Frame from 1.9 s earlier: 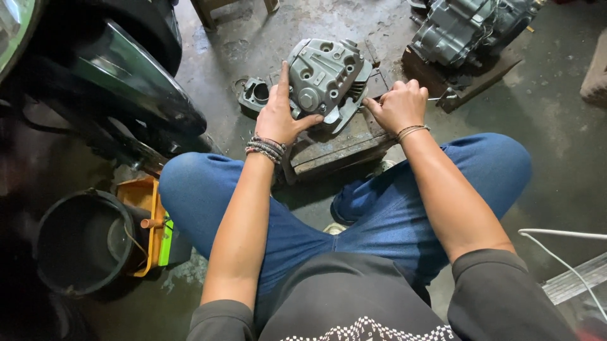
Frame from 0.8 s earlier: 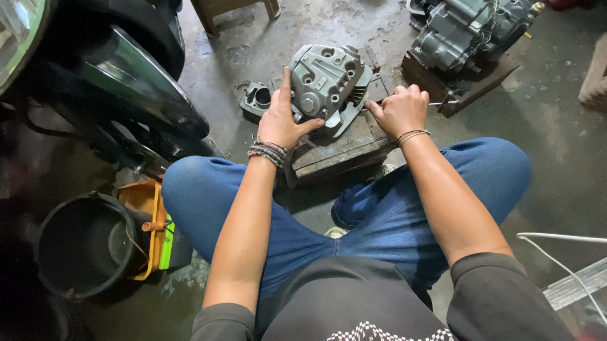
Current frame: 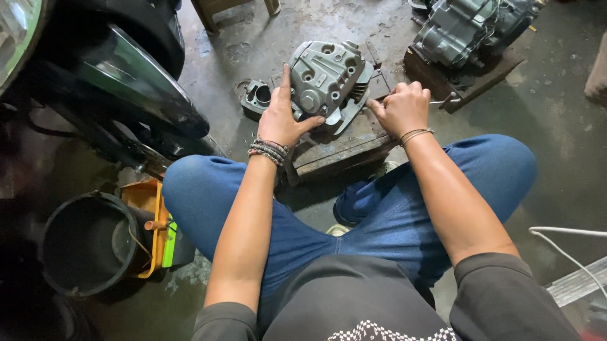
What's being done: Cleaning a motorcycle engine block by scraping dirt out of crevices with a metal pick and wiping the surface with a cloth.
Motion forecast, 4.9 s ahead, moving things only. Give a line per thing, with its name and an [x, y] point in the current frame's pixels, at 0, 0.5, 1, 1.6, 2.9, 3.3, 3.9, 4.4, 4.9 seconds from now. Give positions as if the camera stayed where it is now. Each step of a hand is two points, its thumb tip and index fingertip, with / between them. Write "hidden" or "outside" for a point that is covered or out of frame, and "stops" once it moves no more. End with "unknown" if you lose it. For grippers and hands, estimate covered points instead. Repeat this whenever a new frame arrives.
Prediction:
T-handle metal pick: [411, 102] [413, 106] [411, 113] [410, 115] [407, 122] stops
left hand: [323, 119]/[286, 65] [323, 120]/[286, 66] [321, 123]/[285, 65] [322, 123]/[284, 65] [311, 121]/[287, 65] [305, 119]/[287, 65] stops
right hand: [370, 102]/[385, 108] [374, 103]/[390, 109] [375, 101]/[388, 108] [375, 100]/[387, 105] [372, 102]/[387, 117] [378, 100]/[390, 117] [369, 107]/[385, 125] [370, 104]/[381, 118] [367, 105]/[385, 118]

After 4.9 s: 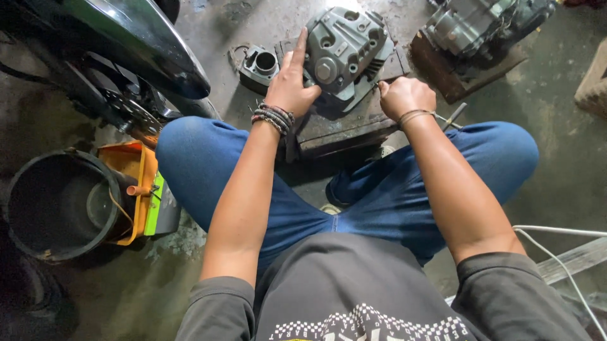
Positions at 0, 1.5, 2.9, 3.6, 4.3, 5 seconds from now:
T-handle metal pick: [418, 107] [414, 111] [410, 103] [417, 95] [412, 87] [395, 95]
olive-gray cloth rag: [291, 145] [298, 139] [296, 140] [296, 140] [310, 108] [319, 106]
left hand: [311, 89]/[303, 28] [312, 85]/[306, 23] [310, 88]/[302, 27] [311, 89]/[302, 27] [313, 75]/[305, 4] [301, 62]/[307, 14]
right hand: [382, 82]/[397, 98] [387, 78]/[398, 99] [380, 79]/[393, 96] [384, 70]/[398, 93] [387, 67]/[379, 90] [373, 78]/[368, 96]

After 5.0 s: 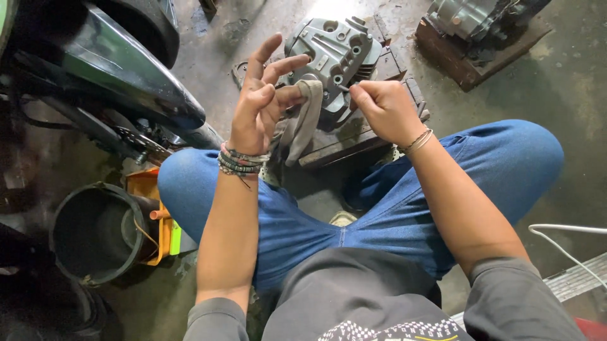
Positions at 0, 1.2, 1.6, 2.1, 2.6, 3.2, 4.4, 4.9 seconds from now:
T-handle metal pick: [381, 104] [551, 54] [452, 89] [373, 117] [407, 59] [398, 97] [410, 89] [399, 101]
olive-gray cloth rag: [298, 128] [422, 87] [367, 142] [362, 157] [373, 132] [368, 147] [379, 136] [372, 143]
left hand: [270, 90]/[275, 37] [312, 83]/[286, 47] [311, 86]/[287, 52] [321, 91]/[284, 51] [318, 91]/[285, 55] [315, 89]/[284, 51] [296, 102]/[277, 88] [284, 93]/[269, 67]
right hand: [355, 90]/[353, 108] [567, 33]/[557, 14] [362, 86]/[360, 82] [338, 114]/[339, 107] [386, 49]/[389, 43] [370, 87]/[377, 83] [397, 62]/[391, 70] [385, 81]/[388, 85]

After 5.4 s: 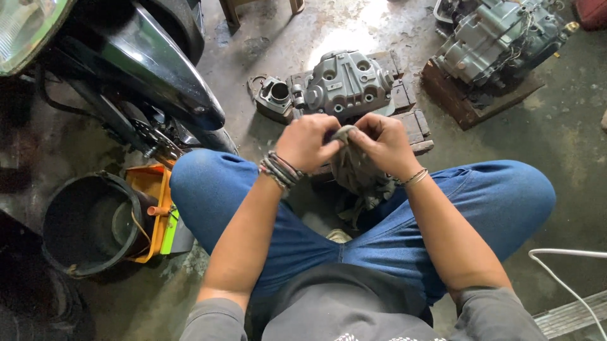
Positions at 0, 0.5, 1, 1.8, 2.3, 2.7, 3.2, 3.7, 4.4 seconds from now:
T-handle metal pick: [401, 136] [395, 142] [383, 152] [379, 68] [370, 78] [377, 130] [394, 95] [382, 94] [391, 148]
olive-gray cloth rag: [358, 170] [316, 152] [330, 164] [361, 137] [353, 148] [349, 167] [359, 150] [356, 150] [355, 167]
left hand: [337, 145]/[335, 135] [269, 82]/[270, 82] [339, 118]/[344, 107] [323, 120]/[304, 90] [326, 121]/[310, 92] [322, 123]/[309, 90] [326, 121]/[308, 88] [326, 120]/[308, 86] [336, 148]/[342, 133]
right hand: [354, 133]/[353, 134] [420, 88]/[391, 100] [349, 138]/[355, 136] [344, 61]/[353, 49] [339, 74]/[347, 68] [355, 127]/[347, 119] [365, 86]/[367, 74] [354, 87]/[345, 77] [378, 121]/[375, 106]

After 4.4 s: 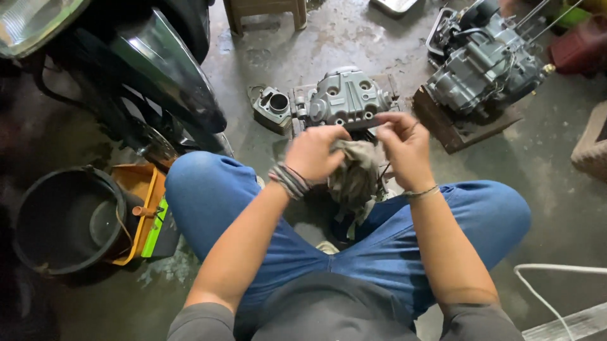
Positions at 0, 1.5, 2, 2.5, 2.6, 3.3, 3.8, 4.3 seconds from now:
T-handle metal pick: [391, 159] [396, 137] [390, 184] [374, 186] [376, 182] [373, 187] stops
olive-gray cloth rag: [355, 175] [339, 194] [325, 190] stops
left hand: [338, 156]/[345, 141] [365, 156]/[364, 151] [343, 128]/[307, 88] [337, 132]/[308, 88] stops
right hand: [381, 133]/[378, 118] [380, 132]/[389, 134] [383, 180]/[376, 175] [367, 182]/[360, 177] [371, 176]/[366, 171] [366, 181]/[362, 174] stops

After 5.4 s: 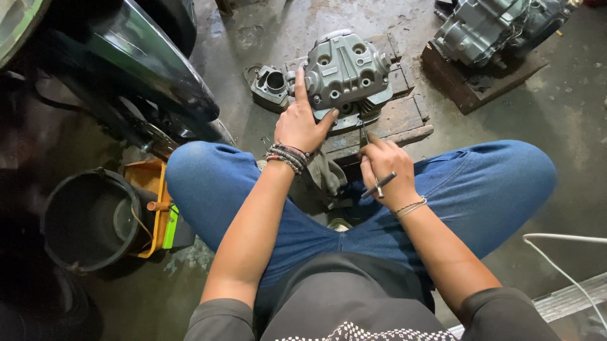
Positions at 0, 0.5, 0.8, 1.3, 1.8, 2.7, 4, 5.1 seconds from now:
T-handle metal pick: [371, 159] [370, 158] [367, 163] [365, 162] [361, 164] [361, 161] [364, 163] [355, 170]
left hand: [335, 113]/[300, 69] [336, 113]/[300, 70] [336, 116]/[300, 74] [337, 118]/[302, 76] [335, 115]/[299, 73] [336, 114]/[299, 71] [334, 113]/[299, 71] [323, 101]/[303, 70]
right hand: [364, 157]/[361, 156] [363, 158]/[362, 158] [359, 162]/[361, 163] [350, 157]/[359, 160] [346, 159]/[357, 161] [346, 158]/[358, 160] [349, 156]/[360, 162] [339, 166]/[352, 167]

